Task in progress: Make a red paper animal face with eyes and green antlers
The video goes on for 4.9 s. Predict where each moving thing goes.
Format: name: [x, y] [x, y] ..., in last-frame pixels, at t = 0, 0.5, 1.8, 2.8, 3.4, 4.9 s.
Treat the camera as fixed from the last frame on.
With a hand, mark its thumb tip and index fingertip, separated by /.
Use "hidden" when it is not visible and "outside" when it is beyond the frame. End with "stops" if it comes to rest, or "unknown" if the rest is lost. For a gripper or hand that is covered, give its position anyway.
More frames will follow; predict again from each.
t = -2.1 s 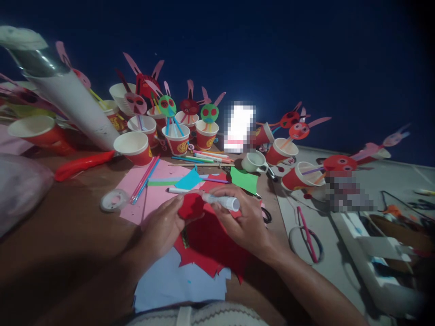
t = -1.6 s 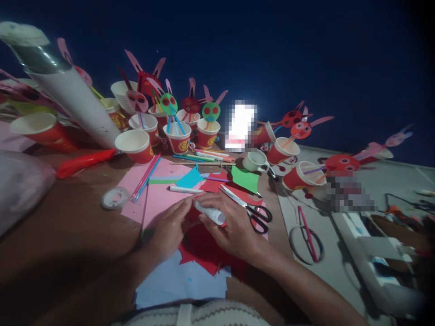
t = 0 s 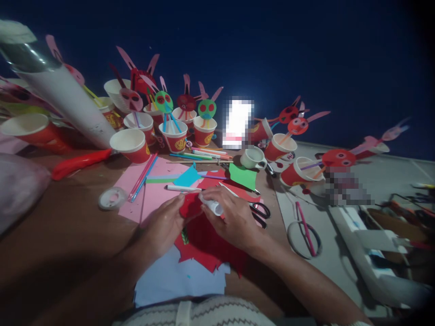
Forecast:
red round paper face: [191, 206] [188, 201] [187, 207] [186, 209] [186, 210] [204, 241]
white glue tube: [212, 206] [229, 187] [187, 188] [188, 190] [187, 190] [213, 220]
small translucent glue cap: hidden [225, 206] hidden hidden hidden [228, 198]
left hand: [190, 195]/[199, 188] [181, 189]/[196, 186] [178, 196]/[194, 189] [175, 194]/[192, 189] [178, 197]/[195, 193] [205, 228]/[217, 237]
right hand: [207, 209]/[202, 200] [226, 188]/[225, 183] [203, 199]/[201, 213] [201, 206]/[203, 210] [206, 197]/[201, 220] [231, 200]/[226, 195]

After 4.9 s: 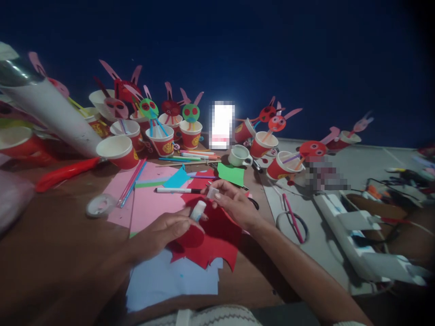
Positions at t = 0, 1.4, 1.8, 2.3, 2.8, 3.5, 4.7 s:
red round paper face: [191, 235] [193, 236] [185, 221] [175, 209] [170, 204] [168, 200] [160, 195]
white glue tube: [197, 214] [201, 215] [208, 166] [197, 168] stops
small translucent glue cap: [213, 193] [209, 206] hidden hidden hidden hidden hidden
left hand: [191, 223]/[204, 231] [194, 221]/[206, 230] [186, 209]/[200, 210] [175, 198]/[181, 199] [169, 192]/[175, 188] [168, 191]/[172, 190] [157, 185]/[158, 187]
right hand: [214, 194]/[211, 191] [210, 210]/[210, 201] [218, 167]/[219, 160] [209, 170]/[207, 164] [188, 194]/[187, 203] [178, 198]/[181, 206] [175, 224]/[178, 225]

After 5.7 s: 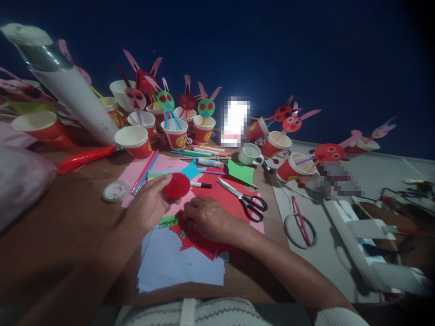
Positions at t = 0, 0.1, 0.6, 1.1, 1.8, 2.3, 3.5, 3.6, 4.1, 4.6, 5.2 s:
red round paper face: [177, 186] [177, 186] [175, 185] [173, 175] [185, 182] [189, 187] [187, 200] [187, 201] [191, 206] stops
green paper antler with black markings: [184, 231] [184, 231] [186, 227] [203, 197] hidden hidden [205, 189] [206, 190] [212, 185] stops
left hand: [175, 176]/[175, 177] [175, 176]/[176, 178] [173, 174]/[175, 176] [169, 168]/[177, 170] [188, 195]/[199, 177] [195, 201]/[185, 166] [194, 192]/[190, 190] [194, 194]/[191, 191] [197, 200]/[193, 195] [200, 201]/[193, 197] [200, 202]/[194, 198]
right hand: [188, 223]/[187, 220] [188, 223]/[189, 221] [195, 218]/[195, 221] [210, 193]/[203, 196] [195, 189]/[194, 199] [199, 191]/[202, 198] [207, 188]/[211, 188] [207, 189]/[212, 190] [206, 191]/[204, 180] [203, 194]/[201, 181] [203, 196]/[200, 182]

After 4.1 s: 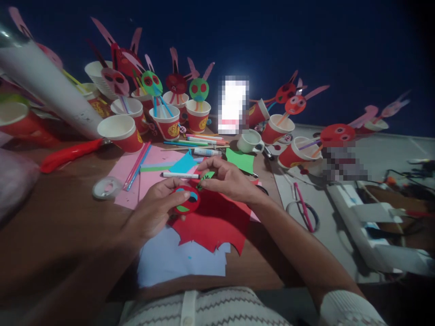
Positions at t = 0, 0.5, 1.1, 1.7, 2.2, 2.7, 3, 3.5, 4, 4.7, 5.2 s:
red round paper face: [186, 200] [189, 202] [189, 202] [189, 203] [190, 204] [183, 197] [177, 197] [177, 206] [171, 205] [184, 197] [184, 198]
green paper antler with black markings: [206, 177] [205, 178] [206, 179] [206, 183] [205, 186] [196, 179] [198, 204] [198, 237] [195, 199] [196, 181] [192, 179]
left hand: [192, 193]/[188, 188] [195, 195]/[188, 190] [195, 195]/[189, 192] [197, 196]/[189, 192] [197, 197]/[190, 195] [191, 191]/[184, 188] [185, 198]/[186, 192] [179, 220]/[182, 222] [183, 202]/[186, 200] [191, 194]/[185, 190] [188, 191]/[183, 189]
right hand: [201, 183]/[199, 171] [198, 186]/[196, 172] [198, 189]/[195, 174] [200, 193]/[194, 176] [201, 193]/[191, 178] [194, 192]/[195, 189] [198, 198]/[193, 199] [200, 222]/[197, 227] [197, 202]/[190, 200] [196, 189]/[198, 195] [196, 187]/[193, 191]

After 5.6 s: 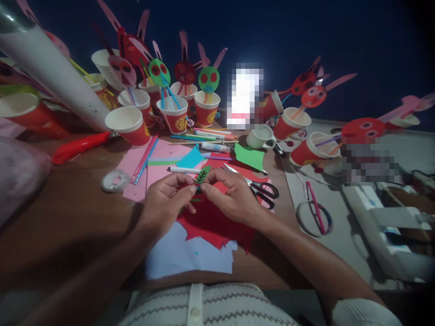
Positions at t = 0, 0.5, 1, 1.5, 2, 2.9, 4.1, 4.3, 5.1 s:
red round paper face: [194, 194] [196, 194] [194, 193] [197, 192] [196, 188] [174, 168] [174, 170] [174, 171] [178, 174]
green paper antler with black markings: [203, 175] [203, 176] [200, 172] [204, 172] [207, 165] [178, 142] [178, 142] [179, 143] [184, 146]
left hand: [197, 188]/[192, 185] [200, 188]/[194, 185] [197, 185]/[193, 185] [200, 185]/[197, 180] [195, 181]/[191, 178] [168, 163]/[163, 161] [165, 163]/[164, 163] [166, 163]/[165, 162] [169, 165]/[166, 166]
right hand: [205, 186]/[207, 194] [206, 186]/[208, 193] [203, 184]/[202, 187] [206, 183]/[209, 188] [207, 177]/[209, 181] [194, 194]/[189, 195] [182, 209]/[186, 205] [178, 216]/[183, 208] [173, 222]/[174, 221]

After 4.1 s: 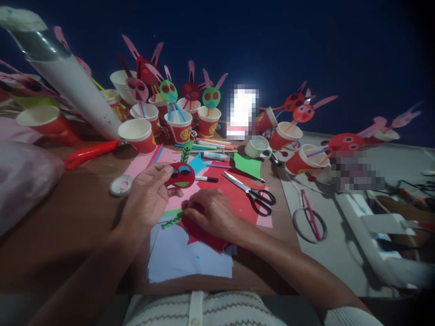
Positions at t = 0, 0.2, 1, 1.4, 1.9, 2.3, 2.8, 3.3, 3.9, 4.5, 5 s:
red round paper face: [181, 176] [182, 176] [185, 179] [192, 190] [208, 213] [210, 212] [210, 210] [210, 210] [210, 211] [203, 198] [196, 192]
green paper antler with black markings: [186, 151] [187, 152] [191, 155] [202, 168] [226, 199] [226, 201] [227, 200] [226, 202] [226, 202] [217, 183] [209, 174]
green paper antler with black markings: [173, 220] [171, 221] [171, 217] [187, 207] [214, 191] [215, 189] [215, 189] [214, 189] [213, 190] [199, 178] [189, 172]
left hand: [174, 169]/[173, 169] [175, 169]/[174, 169] [178, 171]/[175, 171] [189, 179]/[184, 179] [208, 202]/[204, 203] [210, 205]/[206, 203] [210, 202]/[208, 202] [210, 203]/[209, 201] [210, 202]/[208, 203] [204, 190]/[198, 192] [197, 183]/[192, 185]
right hand: [186, 212]/[189, 210] [181, 220]/[186, 213] [176, 226]/[177, 225] [200, 190]/[203, 194] [209, 182]/[217, 186] [211, 180]/[219, 184] [211, 181]/[219, 183] [210, 184]/[218, 187] [210, 185]/[218, 189] [240, 144]/[221, 164] [198, 186]/[205, 189]

